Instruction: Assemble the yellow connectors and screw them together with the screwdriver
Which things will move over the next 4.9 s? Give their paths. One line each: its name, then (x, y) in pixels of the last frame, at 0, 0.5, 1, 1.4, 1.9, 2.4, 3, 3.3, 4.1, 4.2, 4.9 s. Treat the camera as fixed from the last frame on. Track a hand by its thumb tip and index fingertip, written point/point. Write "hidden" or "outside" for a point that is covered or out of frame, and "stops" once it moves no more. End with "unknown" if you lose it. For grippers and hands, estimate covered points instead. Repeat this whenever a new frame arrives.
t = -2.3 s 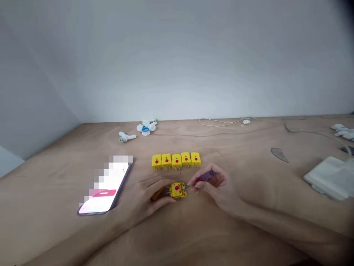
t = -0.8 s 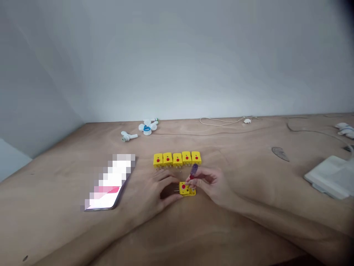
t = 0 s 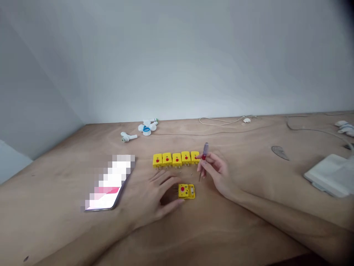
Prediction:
open yellow connector with red dot: (186, 191) (186, 197) (184, 200) (184, 199) (182, 195) (180, 190) stops
small purple-handled screwdriver: (203, 160) (204, 159) (204, 159) (204, 158) (212, 154) (211, 158) (206, 168) (205, 170) (203, 171) (203, 169) (197, 172)
left hand: (182, 200)/(186, 182) (177, 196)/(188, 191) (169, 195)/(189, 197) (181, 206)/(187, 198) (180, 208)/(182, 203) (178, 197)/(180, 185) (178, 195)/(181, 184) stops
right hand: (201, 160)/(198, 160) (201, 158)/(198, 159) (201, 158)/(199, 159) (202, 158)/(199, 158) (209, 152)/(206, 154) (205, 153)/(210, 164) (201, 170)/(206, 174) (201, 171)/(208, 176) (196, 173)/(201, 178) (195, 171)/(196, 174) (192, 174)/(193, 177)

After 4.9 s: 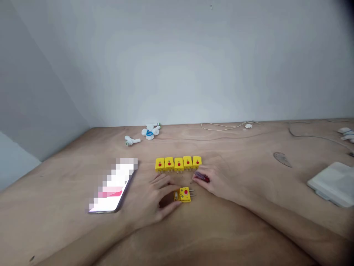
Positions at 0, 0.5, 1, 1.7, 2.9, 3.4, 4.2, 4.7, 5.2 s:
small purple-handled screwdriver: (199, 177) (199, 177) (198, 182) (198, 183) (198, 175) (212, 172) (202, 174) (204, 175) (208, 172)
right hand: (194, 178)/(195, 182) (195, 179)/(196, 183) (192, 185)/(196, 189) (191, 186)/(197, 190) (193, 174)/(193, 182) (210, 157)/(207, 169) (206, 168)/(201, 174) (201, 173)/(201, 170) (207, 165)/(205, 162)

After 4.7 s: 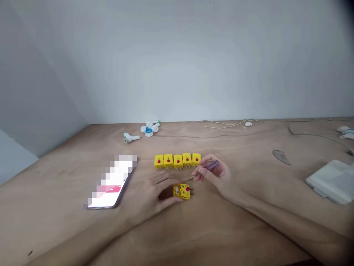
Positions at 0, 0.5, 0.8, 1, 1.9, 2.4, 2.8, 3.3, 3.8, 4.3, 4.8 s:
right hand: (200, 169)/(200, 167) (206, 162)/(204, 159) (204, 167)/(202, 162) (204, 167)/(202, 163) (204, 168)/(202, 165) (198, 172)/(192, 166) (194, 176)/(195, 173) (202, 167)/(195, 162) (197, 172)/(201, 169) (197, 174)/(200, 172) (206, 162)/(201, 164)

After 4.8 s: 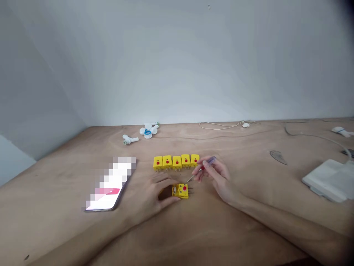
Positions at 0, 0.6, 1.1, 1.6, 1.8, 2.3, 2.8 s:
right hand: (205, 162)/(200, 165) (205, 165)/(202, 171) (205, 166)/(201, 171) (204, 166)/(200, 169) (199, 170)/(200, 172) (203, 163)/(203, 166) (203, 164)/(202, 168)

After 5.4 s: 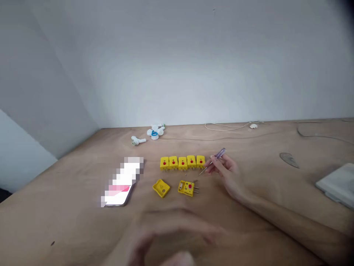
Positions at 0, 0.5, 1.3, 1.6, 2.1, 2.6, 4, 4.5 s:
small purple-handled screwdriver: (212, 161) (203, 166) (204, 166) (209, 165) (205, 171) (205, 172) stops
left hand: (181, 235)/(195, 210) (184, 199)/(189, 183) (182, 195)/(185, 186) (181, 192)/(180, 185) (182, 191)/(181, 182) (183, 191)/(181, 183) (184, 190)/(184, 180) (184, 190)/(184, 181)
right hand: (212, 158)/(210, 161) (204, 166)/(201, 165) (207, 163)/(204, 163) (212, 162)/(208, 162) (207, 167)/(204, 167) (207, 168)/(204, 169) (206, 171)/(205, 172) (207, 170)/(206, 172)

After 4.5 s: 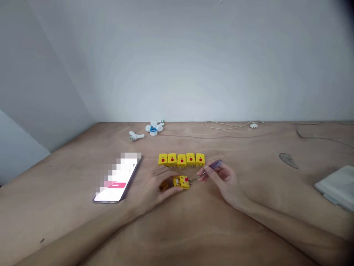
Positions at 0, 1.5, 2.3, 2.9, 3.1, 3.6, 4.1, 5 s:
left hand: (182, 188)/(183, 178) (183, 191)/(184, 179) (183, 191)/(184, 180) (183, 191)/(185, 180) (183, 192)/(185, 179) (183, 193)/(185, 180) (183, 193)/(184, 180) (183, 196)/(184, 183)
right hand: (207, 168)/(205, 170) (199, 174)/(199, 170) (203, 172)/(197, 166) (206, 173)/(200, 165) (204, 175)/(200, 172) (204, 175)/(200, 170) (204, 175)/(205, 174) (206, 158)/(205, 165)

